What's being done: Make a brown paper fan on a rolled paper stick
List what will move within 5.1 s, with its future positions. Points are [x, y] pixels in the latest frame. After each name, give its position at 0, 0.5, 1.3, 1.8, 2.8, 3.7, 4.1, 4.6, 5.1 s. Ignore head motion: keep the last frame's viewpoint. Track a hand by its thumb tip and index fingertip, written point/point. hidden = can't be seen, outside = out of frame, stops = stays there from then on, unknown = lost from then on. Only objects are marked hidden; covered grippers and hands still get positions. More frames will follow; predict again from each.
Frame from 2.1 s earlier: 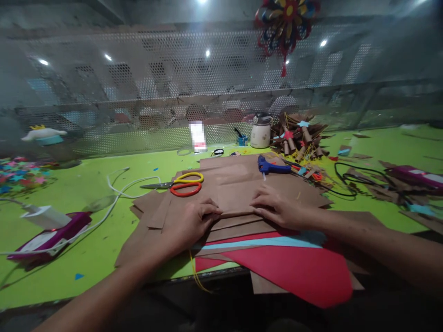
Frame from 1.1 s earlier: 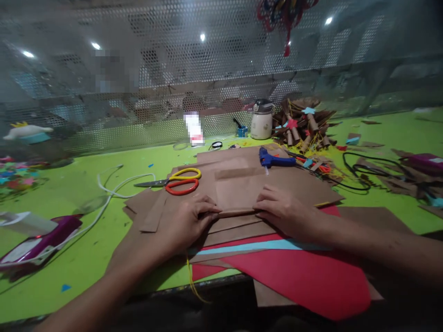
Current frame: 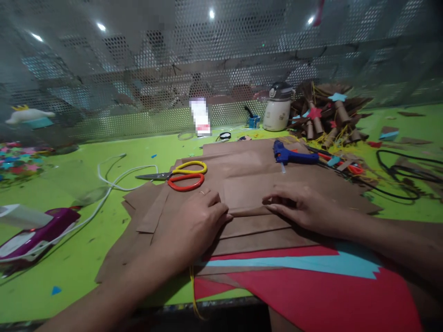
brown paper roll with yellow string: [247, 205] [250, 204] [253, 202] [254, 200] [256, 196] [253, 202] stops
left hand: [233, 216]/[220, 220] [235, 210]/[223, 214] [235, 211]/[235, 215] [233, 206]/[234, 210] [230, 203]/[229, 205] [230, 206]/[223, 216] [224, 208]/[223, 214] [227, 208]/[218, 218] [223, 207]/[219, 211]
right hand: [272, 205]/[267, 206] [281, 213]/[278, 215] [281, 206]/[275, 209] [287, 203]/[283, 210] [287, 197]/[282, 196] [286, 204]/[277, 203] [283, 201]/[281, 206] [284, 206]/[277, 204] [282, 200]/[282, 204]

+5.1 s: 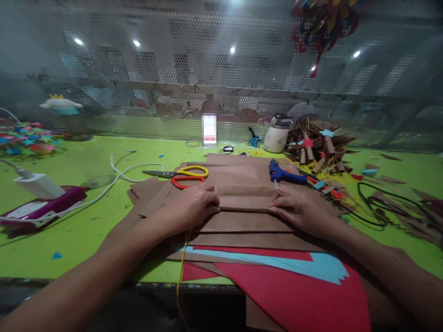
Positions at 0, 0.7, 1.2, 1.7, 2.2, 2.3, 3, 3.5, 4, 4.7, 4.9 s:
brown paper roll with yellow string: [244, 206] [242, 199] [246, 200] [244, 205] [244, 201] [244, 201] [244, 200] [245, 210] [246, 219] [237, 220] [237, 218]
left hand: [219, 206]/[215, 210] [222, 202]/[215, 209] [221, 202]/[217, 204] [217, 204]/[213, 211] [217, 200]/[216, 206] [218, 200]/[215, 205] [221, 197]/[217, 202] [223, 211]/[221, 220] [229, 226]/[229, 235] [227, 222]/[222, 231] [228, 224]/[226, 232]
right hand: [271, 208]/[271, 213] [272, 206]/[266, 206] [273, 207]/[271, 206] [273, 200]/[271, 202] [272, 200]/[273, 206] [272, 199]/[273, 204] [270, 201]/[268, 206] [275, 204]/[267, 207] [276, 209]/[267, 211] [250, 211]/[247, 208] [252, 215]/[248, 211]

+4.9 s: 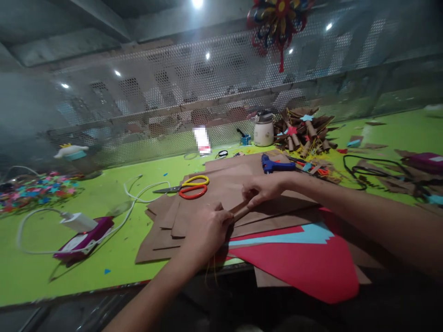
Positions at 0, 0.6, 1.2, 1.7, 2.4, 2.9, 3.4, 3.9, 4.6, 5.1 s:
brown paper roll with yellow string: [239, 212] [238, 211] [235, 189] [228, 181] [219, 177] stops
blue hot glue gun: [272, 165] [272, 165] [269, 164] [266, 163] [274, 137] [261, 148] [266, 144] stops
left hand: [232, 218]/[233, 225] [237, 214]/[231, 226] [234, 197]/[235, 209] [225, 191]/[226, 200] [221, 188]/[224, 194] stops
right hand: [250, 207]/[248, 205] [250, 206]/[251, 210] [253, 168]/[251, 170] [271, 165]/[268, 165] [273, 152]/[265, 158] [264, 154]/[263, 169] [269, 151]/[270, 167] stops

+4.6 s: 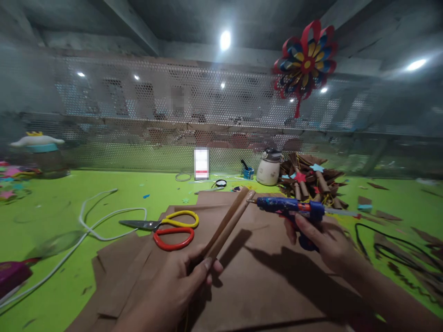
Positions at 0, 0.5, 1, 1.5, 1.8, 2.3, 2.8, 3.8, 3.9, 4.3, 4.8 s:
blue hot glue gun: [292, 208] [292, 203] [293, 204] [284, 216] [288, 213] [285, 218] [290, 211] [283, 230] [283, 232] [281, 235] [285, 225]
right hand: [295, 218]/[297, 241] [296, 213]/[297, 237] [296, 214]/[295, 236] [288, 228]/[288, 249] [291, 226]/[290, 245] [287, 232]/[290, 253] [290, 222]/[295, 245] [285, 247]/[291, 261] [284, 249]/[290, 263] [281, 254]/[273, 251] [286, 240]/[284, 249]

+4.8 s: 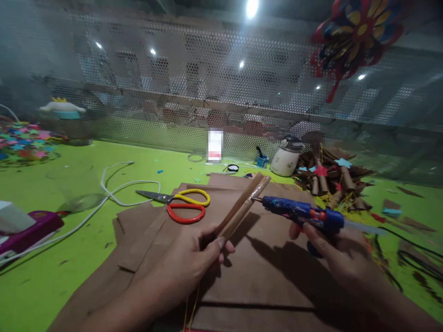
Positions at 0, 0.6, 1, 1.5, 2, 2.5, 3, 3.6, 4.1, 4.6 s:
brown paper roll with yellow string: [235, 215] [235, 216] [235, 217] [234, 222] [233, 222] [232, 228] stops
blue hot glue gun: [305, 214] [297, 229] [292, 244] [291, 256] [292, 257] [297, 252] [298, 257] [300, 260] [299, 250] [304, 243]
left hand: [231, 238]/[234, 249] [234, 239]/[234, 250] [235, 240]/[236, 251] [234, 244]/[237, 250] [233, 242]/[239, 245] [238, 243]/[242, 253] [236, 247]/[242, 252] [233, 245]/[243, 252] [234, 242]/[242, 250] [236, 242]/[243, 242]
right hand: [305, 229]/[298, 238] [297, 245]/[294, 249] [293, 260]/[287, 258] [293, 276]/[285, 252] [294, 279]/[284, 250] [296, 271]/[286, 249] [295, 277]/[286, 260] [298, 279]/[289, 257] [295, 270]/[284, 257] [300, 261]/[295, 250]

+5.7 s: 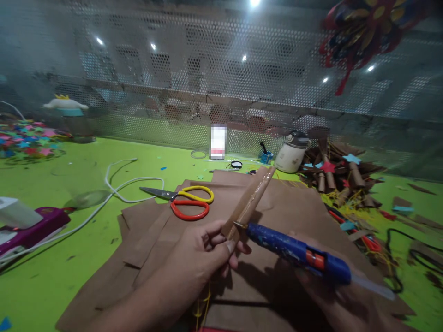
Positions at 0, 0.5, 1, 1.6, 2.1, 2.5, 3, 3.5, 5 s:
brown paper roll with yellow string: [239, 219] [242, 218] [245, 220] [244, 217] [243, 216] [242, 219] [246, 223] [262, 247] [274, 263]
blue hot glue gun: [300, 253] [311, 231] [320, 206] [325, 221] [324, 194] [298, 199] [298, 206] stops
left hand: [249, 239]/[248, 240] [247, 244]/[249, 238] [253, 246]/[252, 239] [249, 251]/[248, 241] [243, 249]/[243, 243] [243, 243]/[237, 219] [244, 255]/[242, 217] [245, 282]/[259, 235] [261, 281]/[269, 250]
right hand: [295, 265]/[286, 251] [304, 245]/[297, 243] [312, 221]/[310, 225] [316, 238]/[307, 222] [316, 209]/[309, 214] [289, 206]/[288, 196] [301, 199]/[293, 194] [312, 247]/[290, 211] [334, 228]/[321, 174]

